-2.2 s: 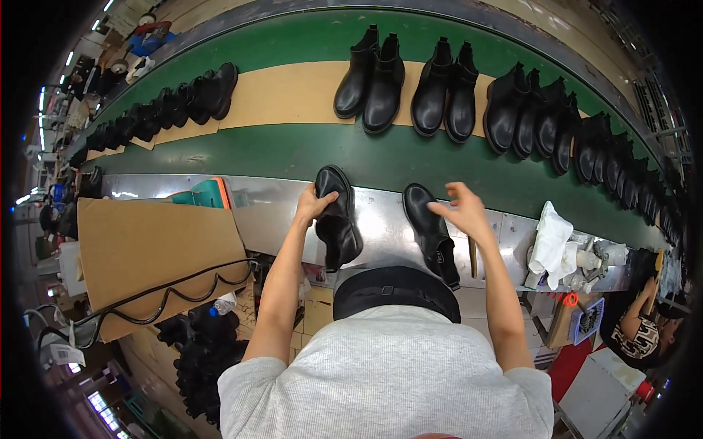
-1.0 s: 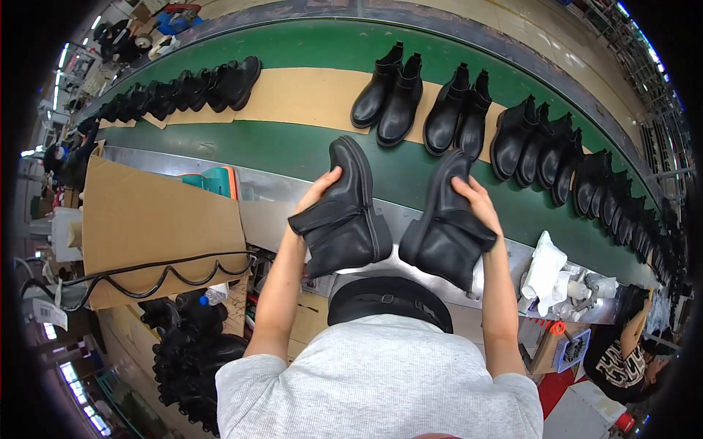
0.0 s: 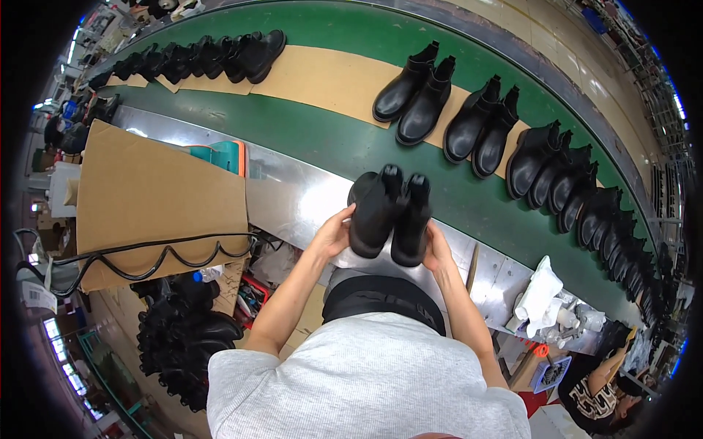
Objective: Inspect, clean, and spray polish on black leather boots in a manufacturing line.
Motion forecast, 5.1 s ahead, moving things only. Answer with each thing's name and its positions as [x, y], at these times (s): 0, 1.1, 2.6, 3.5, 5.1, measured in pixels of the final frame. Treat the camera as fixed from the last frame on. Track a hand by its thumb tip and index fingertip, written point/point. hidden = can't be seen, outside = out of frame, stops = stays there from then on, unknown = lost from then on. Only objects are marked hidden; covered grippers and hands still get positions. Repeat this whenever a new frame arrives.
black leather ankle boot: [372, 212] [366, 217] [361, 196] [366, 192] [285, 42]
black leather ankle boot: [412, 219] [433, 214] [433, 214] [433, 214] [302, 56]
thin wooden stick tool: [472, 267] [472, 267] [388, 207] [389, 198] [477, 264]
left hand: [355, 207]/[365, 210] [374, 266]/[380, 246] [338, 187]/[352, 190] [344, 181]/[356, 185] [276, 62]/[269, 57]
right hand: [424, 217]/[407, 216] [444, 249]/[456, 243] [388, 213]/[393, 216] [390, 201]/[387, 210] [469, 276]/[475, 269]

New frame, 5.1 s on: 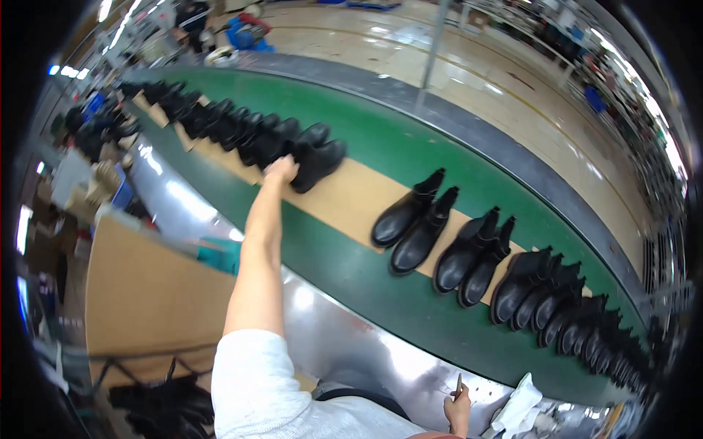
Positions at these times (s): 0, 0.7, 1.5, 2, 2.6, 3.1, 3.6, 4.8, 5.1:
black leather ankle boot: [304, 143] [299, 156] stops
black leather ankle boot: [423, 234] [413, 243] [366, 346] [409, 357] [388, 329] [383, 346] [400, 341] [418, 303] [376, 323]
black leather ankle boot: [405, 211] [398, 217] [400, 358] [436, 343] [418, 359] [435, 366] [452, 372] [457, 336] [437, 370]
thin wooden stick tool: [458, 386] [496, 403] [479, 408] stops
left hand: [292, 163]/[286, 155] [420, 211]/[417, 205] [347, 320]/[347, 322] [371, 318]/[396, 335] [396, 354]/[414, 353] [392, 353]/[410, 349] [379, 335]/[396, 340] [385, 326]/[388, 326] [351, 345]/[362, 347]
right hand: [449, 394]/[456, 387] [476, 415]/[491, 408] [416, 366]/[418, 355] [439, 365]/[416, 362] [458, 360]/[441, 349] unknown

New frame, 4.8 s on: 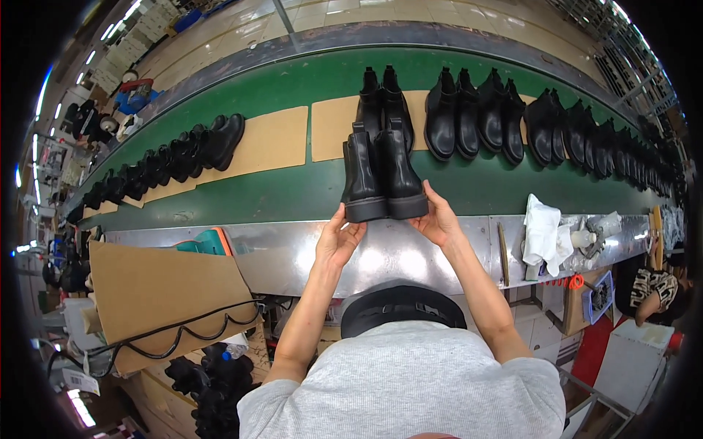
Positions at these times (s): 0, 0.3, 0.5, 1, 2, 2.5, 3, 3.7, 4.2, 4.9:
black leather ankle boot: [364, 176] [343, 217] [344, 225] [367, 214] [391, 203] [377, 214] [417, 204] [427, 218] [434, 221] [427, 225]
black leather ankle boot: [401, 172] [430, 227] [453, 267] stops
large white cloth: [542, 232] [542, 232] [542, 232] [542, 232] [557, 286] [526, 296] [537, 269] [477, 248] [482, 249] [490, 235]
left hand: [340, 206]/[349, 208] [322, 239]/[337, 238] [322, 240]/[332, 234] [371, 232]/[349, 218] [401, 218]/[384, 194] [395, 231]/[372, 206] [436, 240]/[400, 204] [443, 255]/[413, 217] [447, 258]/[419, 217] [443, 253]/[408, 193]
right hand: [429, 183]/[413, 192] [444, 237]/[435, 236] [495, 248]/[504, 247] [543, 233]/[549, 235] [582, 274]/[579, 270] [538, 287]/[552, 271] [533, 237]/[535, 204] [449, 234]/[440, 209] [453, 236]/[444, 211] [450, 221]/[448, 207]

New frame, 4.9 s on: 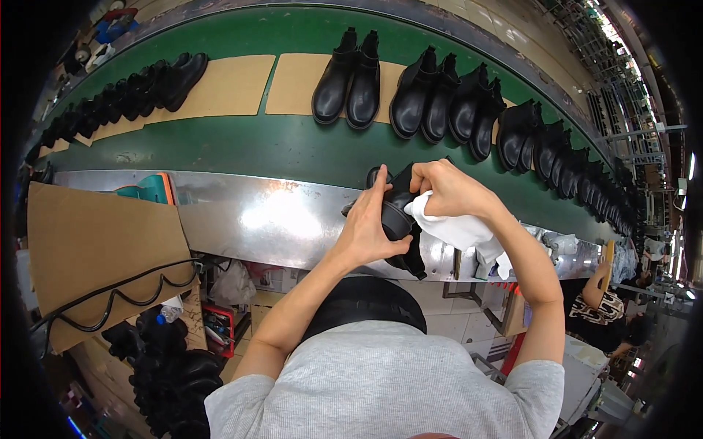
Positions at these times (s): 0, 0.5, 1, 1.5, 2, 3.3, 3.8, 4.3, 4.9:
black leather ankle boot: [395, 205] [399, 210] [394, 210] [398, 207] [401, 206] [394, 200] [379, 198] [377, 198] [371, 203]
large white cloth: [458, 229] [458, 234] [461, 229] [454, 231] [456, 235] [454, 245] stops
small white cloth: [516, 250] [516, 250] [516, 250] [516, 250] [516, 250] [516, 250] [517, 250] [521, 258] [497, 255]
left hand: [405, 238]/[381, 167] [413, 240]/[377, 168] [395, 236]/[384, 151] [399, 233]/[388, 148] [399, 234]/[392, 148] [387, 236]/[379, 151] [373, 236]/[365, 155] [369, 236]/[366, 158] [369, 245]/[360, 166]
right hand: [421, 206]/[420, 191] [425, 203]/[424, 194] [420, 209]/[420, 197] [420, 201]/[428, 196] [420, 207]/[433, 202] [494, 233]/[504, 227] [506, 253]/[507, 253] [532, 260]/[533, 254] [506, 248]/[520, 242]

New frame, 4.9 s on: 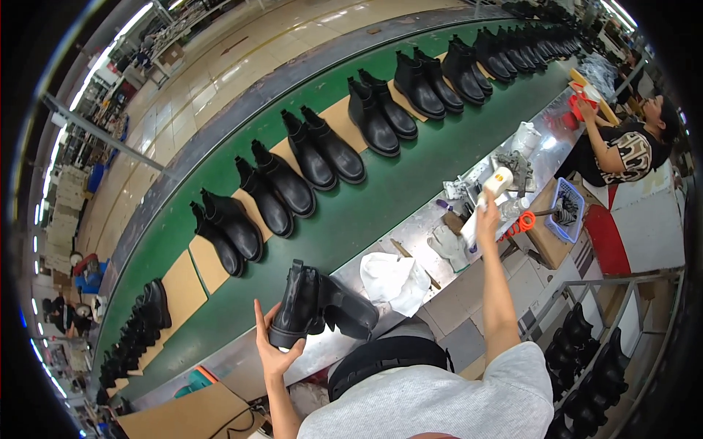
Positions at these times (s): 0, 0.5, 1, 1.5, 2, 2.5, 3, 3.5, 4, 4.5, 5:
black leather ankle boot: [297, 306] [308, 303] [314, 302] [309, 298] [294, 305] [286, 332] [284, 335] [268, 343] [241, 352] [281, 319] [265, 300]
black leather ankle boot: [347, 308] [347, 308] [347, 308] [347, 308] [347, 308] [331, 301] [339, 296] [318, 306] [310, 303] [321, 292] [292, 295]
small white cloth: [475, 225] [391, 311] [358, 331] [358, 325] [389, 248] [429, 225] stops
left hand: [302, 343]/[255, 300] [322, 334]/[263, 306] [335, 333]/[274, 310] [328, 329]/[270, 305] [310, 335]/[260, 315] [299, 387]/[293, 363] [284, 318]/[252, 303] [250, 313]/[249, 302] [247, 331]/[250, 308] [264, 299]/[246, 302] [267, 314]/[280, 300]
right hand: [480, 208]/[488, 190] [372, 304]/[346, 269] [326, 323]/[319, 290] [328, 319]/[319, 286] [383, 235]/[375, 226] [325, 285]/[336, 255] [331, 292]/[327, 249] [319, 268]/[314, 273] [307, 265]/[294, 265] [316, 264]/[327, 242] [315, 280]/[313, 290]

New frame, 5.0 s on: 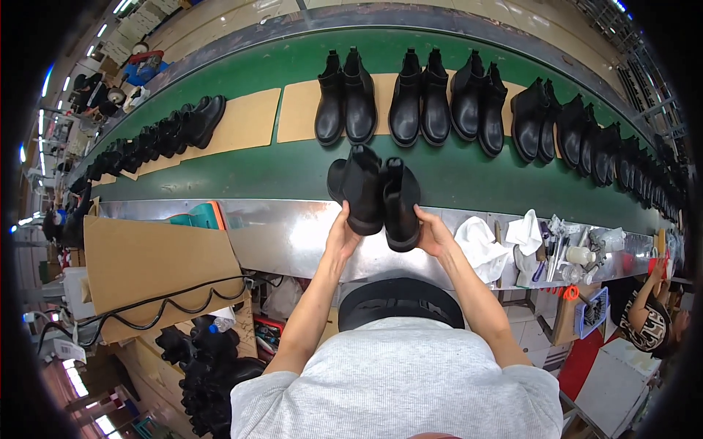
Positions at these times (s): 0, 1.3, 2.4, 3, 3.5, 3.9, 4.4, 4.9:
black leather ankle boot: [360, 189] [348, 204] [297, 220] [284, 208] [219, 104] [222, 115] stops
black leather ankle boot: [400, 203] [414, 203] [391, 200] [318, 217] [242, 114] [235, 120] stops
black leather ankle boot: hidden hidden hidden hidden hidden [238, 367] [238, 367] [251, 360]
left hand: [344, 202]/[361, 198] [325, 218]/[343, 216] [298, 252]/[296, 243] [307, 242]/[305, 239] [229, 124]/[226, 125] [290, 185]/[274, 168] [252, 366]/[247, 364] [229, 378]/[227, 379]
right hand: [418, 204]/[402, 211] [430, 209]/[413, 211] [407, 226]/[400, 217] [362, 250]/[359, 210] [388, 235]/[389, 218] [400, 235]/[396, 223] [364, 255]/[354, 244] [374, 308]/[366, 296]

